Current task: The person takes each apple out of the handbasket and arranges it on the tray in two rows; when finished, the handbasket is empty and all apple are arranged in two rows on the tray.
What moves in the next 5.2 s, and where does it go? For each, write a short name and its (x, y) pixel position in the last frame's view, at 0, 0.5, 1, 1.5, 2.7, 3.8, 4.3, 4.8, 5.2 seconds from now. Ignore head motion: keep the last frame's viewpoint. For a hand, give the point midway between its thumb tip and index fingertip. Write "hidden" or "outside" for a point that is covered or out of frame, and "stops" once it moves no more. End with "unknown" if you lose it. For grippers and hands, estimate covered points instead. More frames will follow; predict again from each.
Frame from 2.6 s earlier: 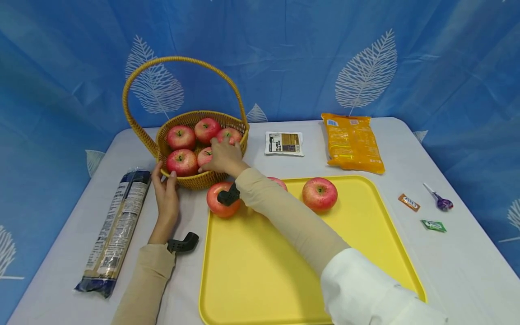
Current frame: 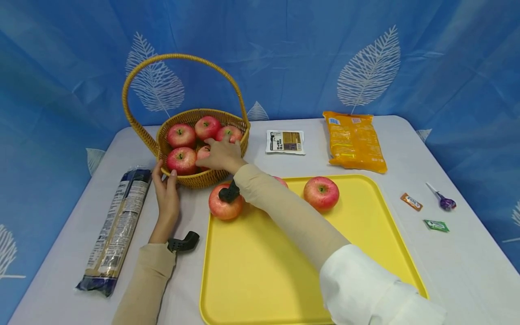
red apple: (208, 157) (208, 156) (207, 153) (207, 149) (294, 150) (367, 193) stops
right hand: (201, 151) (200, 149) (200, 144) (201, 141) (290, 147) (367, 191) (370, 189) (364, 172) (299, 181)

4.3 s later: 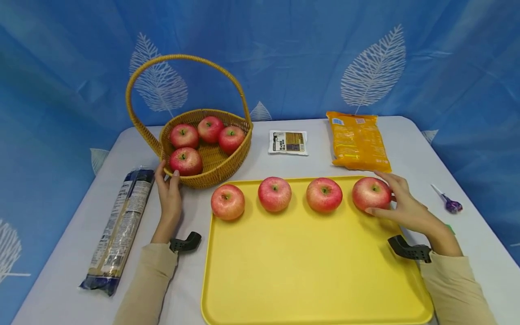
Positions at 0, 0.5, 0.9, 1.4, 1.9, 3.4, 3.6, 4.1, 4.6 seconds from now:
right hand: (375, 190) (368, 173) (302, 182) (234, 192) (217, 198) (215, 178) (207, 167) (187, 153) (184, 140)

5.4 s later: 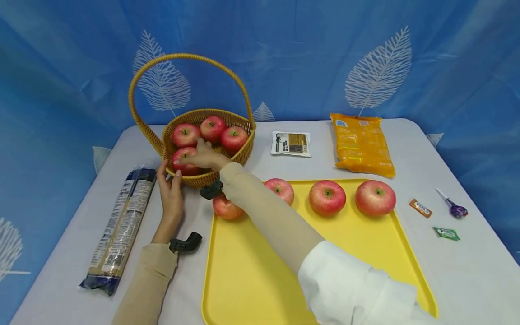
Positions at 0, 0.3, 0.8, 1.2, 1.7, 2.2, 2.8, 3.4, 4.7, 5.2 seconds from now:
red apple: (187, 162) (186, 162) (186, 163) (186, 163) (186, 161) (183, 159) (194, 163) (218, 216) (225, 263) (224, 264)
right hand: (187, 147) (185, 153) (178, 156) (176, 161) (176, 157) (174, 154) (185, 161) (210, 227) (215, 276) (222, 268)

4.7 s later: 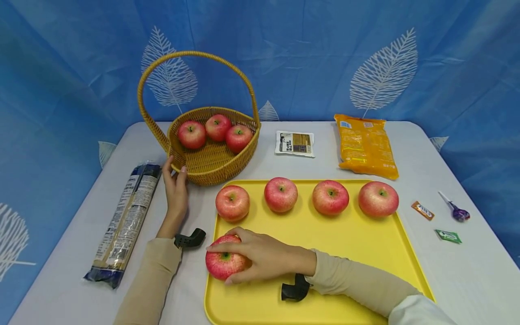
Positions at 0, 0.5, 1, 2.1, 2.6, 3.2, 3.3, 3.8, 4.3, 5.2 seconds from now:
right hand: (217, 269) (225, 262) (236, 224) (226, 202) (229, 191) (231, 143) (232, 137) (229, 124) (227, 127) (229, 134)

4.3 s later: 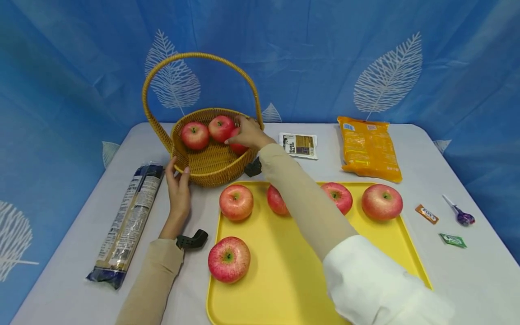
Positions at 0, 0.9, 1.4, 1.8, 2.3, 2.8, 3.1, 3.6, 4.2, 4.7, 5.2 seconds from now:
red apple: (241, 141) (240, 141) (236, 143) (234, 144) (234, 143) (233, 141) (234, 141) (234, 139) (243, 147) (270, 181) (285, 221)
right hand: (231, 128) (233, 135) (226, 139) (223, 143) (223, 141) (223, 136) (224, 134) (226, 131) (237, 141) (263, 180) (277, 231)

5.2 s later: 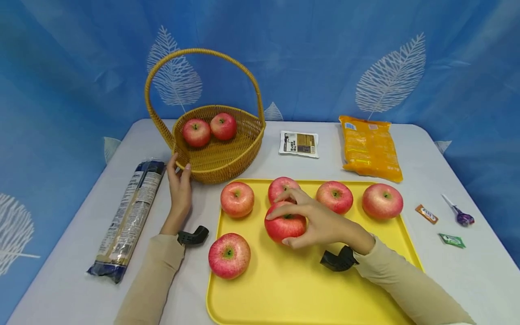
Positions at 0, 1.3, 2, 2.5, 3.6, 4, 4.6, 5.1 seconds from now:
red apple: (286, 222) (294, 249) stops
right hand: (278, 231) (286, 252) (288, 253) (289, 248) (307, 199) (297, 163) (258, 129) (243, 116)

